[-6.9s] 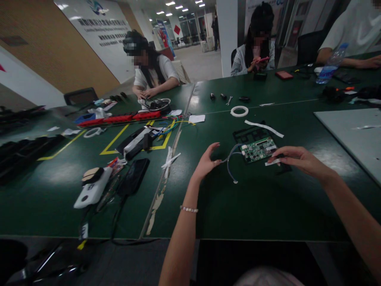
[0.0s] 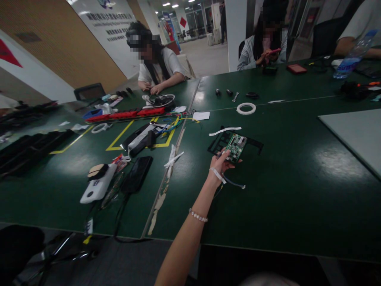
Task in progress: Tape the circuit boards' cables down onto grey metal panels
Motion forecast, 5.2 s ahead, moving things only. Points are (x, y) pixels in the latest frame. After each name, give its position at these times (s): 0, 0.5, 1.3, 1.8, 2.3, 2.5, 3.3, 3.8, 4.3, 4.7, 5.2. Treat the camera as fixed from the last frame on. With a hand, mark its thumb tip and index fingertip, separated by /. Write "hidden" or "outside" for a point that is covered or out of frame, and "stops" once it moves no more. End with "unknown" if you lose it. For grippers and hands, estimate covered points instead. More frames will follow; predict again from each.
green circuit board in black frame with cables: (235, 148) (235, 147) (237, 149) (240, 151) (245, 157) (246, 159) (259, 159) (260, 155) (260, 155) stops
grey metal panel: (358, 139) (340, 151) (324, 161) (299, 162) (275, 167) (275, 169) (278, 165) (278, 164) (274, 163) stops
white tape strip: (219, 176) (218, 175) (220, 176) (220, 177) (221, 178) (222, 179) (232, 166) (239, 171) (236, 174) stops
white tape strip: (225, 130) (226, 128) (229, 130) (233, 133) (241, 137) (245, 141) (275, 146) (276, 141) stops
white tape strip: hidden hidden (333, 128) (294, 128) (267, 131) (285, 124) (335, 134) (328, 135) (318, 134) (318, 140) (318, 139)
left hand: (230, 151)/(229, 146) (230, 151)/(229, 146) (232, 152)/(231, 147) (235, 154)/(236, 151) (243, 164)/(242, 156) (244, 166)/(243, 159) (255, 161)/(251, 152) (254, 160)/(246, 143) (250, 165)/(246, 144) (251, 165)/(249, 147) (251, 165)/(249, 149)

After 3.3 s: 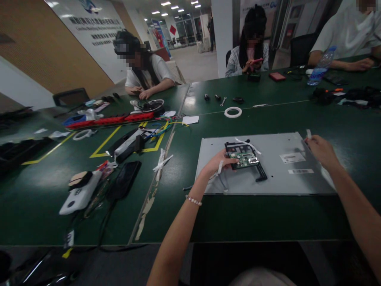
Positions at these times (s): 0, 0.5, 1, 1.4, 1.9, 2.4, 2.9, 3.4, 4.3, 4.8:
white tape strip: (220, 168) (226, 171) (224, 175) stops
white tape strip: (309, 134) (303, 135) (295, 134) (295, 140) (295, 139) (270, 145) (263, 150) (265, 149) (273, 141) (235, 154)
left hand: (240, 161)/(236, 154) (239, 160)/(232, 145) (236, 165)/(233, 146) (237, 165)/(235, 149) (238, 165)/(235, 151) (238, 165)/(236, 151) (239, 165)/(236, 151) (239, 165)/(236, 151) (239, 164)/(235, 147) (231, 151)/(234, 149)
right hand: (308, 141)/(305, 142) (304, 140)/(301, 141) (301, 141)/(297, 143) (299, 142)/(295, 144) (298, 141)/(294, 143) (276, 150)/(267, 142) (270, 154)/(261, 147) (271, 153)/(263, 147) (275, 145)/(270, 144) (239, 158)/(239, 150)

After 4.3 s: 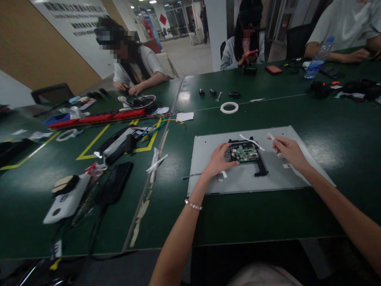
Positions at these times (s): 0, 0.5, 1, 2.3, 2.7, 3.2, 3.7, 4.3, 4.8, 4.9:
white tape strip: (223, 174) (223, 177) (225, 176) (260, 161) (263, 163) (262, 164) (262, 165) (264, 165) stops
white tape strip: (271, 137) (233, 152) (224, 161) (269, 149) (272, 152) (271, 153) (285, 147) (248, 152) (225, 152) (224, 154)
left hand: (237, 162)/(233, 145) (229, 149)/(232, 147) (221, 152)/(224, 149) (254, 163)/(253, 169) (257, 164)/(253, 167) (257, 166)/(252, 166) (250, 170)/(245, 170) (243, 151)/(244, 150) (218, 147)/(218, 149) (217, 148)/(218, 150)
right hand: (273, 142)/(269, 140) (237, 156)/(237, 148) (238, 175)/(228, 174) (268, 159)/(268, 159) (272, 161)/(273, 162) (270, 164)/(272, 164) (277, 163)/(283, 158) (253, 167)/(248, 163) (234, 166)/(228, 159) (233, 167)/(225, 161)

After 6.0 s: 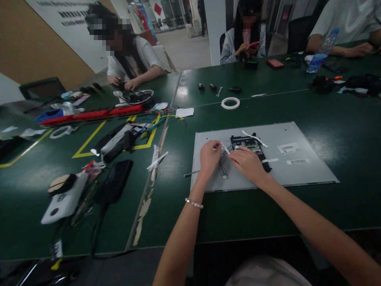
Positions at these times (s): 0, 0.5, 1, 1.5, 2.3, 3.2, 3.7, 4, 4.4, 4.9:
white tape strip: (255, 137) (255, 137) (255, 137) (255, 137) (255, 137) (252, 138) (246, 141) (239, 159) (244, 160) (244, 160)
left hand: (219, 147)/(222, 145) (223, 155)/(224, 147) (217, 157)/(225, 149) (218, 157)/(228, 153) (229, 161)/(226, 142) unknown
right hand: (233, 159)/(228, 159) (233, 158)/(228, 158) (231, 160)/(227, 161) (230, 161)/(226, 160) (233, 190)/(230, 170) (262, 144)/(263, 145) (261, 147)/(262, 147) (254, 161)/(251, 162) (252, 162)/(249, 163) (251, 163)/(248, 165)

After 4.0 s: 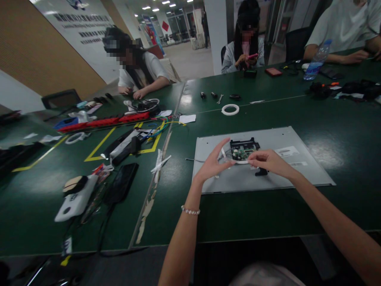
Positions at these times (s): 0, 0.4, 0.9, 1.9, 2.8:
white tape strip: (237, 161) (241, 163) (242, 163) (241, 154) (241, 150)
left hand: (235, 163)/(233, 143) (237, 165)/(237, 169) (238, 166)/(241, 165) (233, 158)/(237, 154) (230, 155)/(235, 152)
right hand: (250, 164)/(248, 164) (248, 164)/(246, 165) (248, 166)/(246, 167) (252, 158)/(247, 156) (256, 155)/(249, 150)

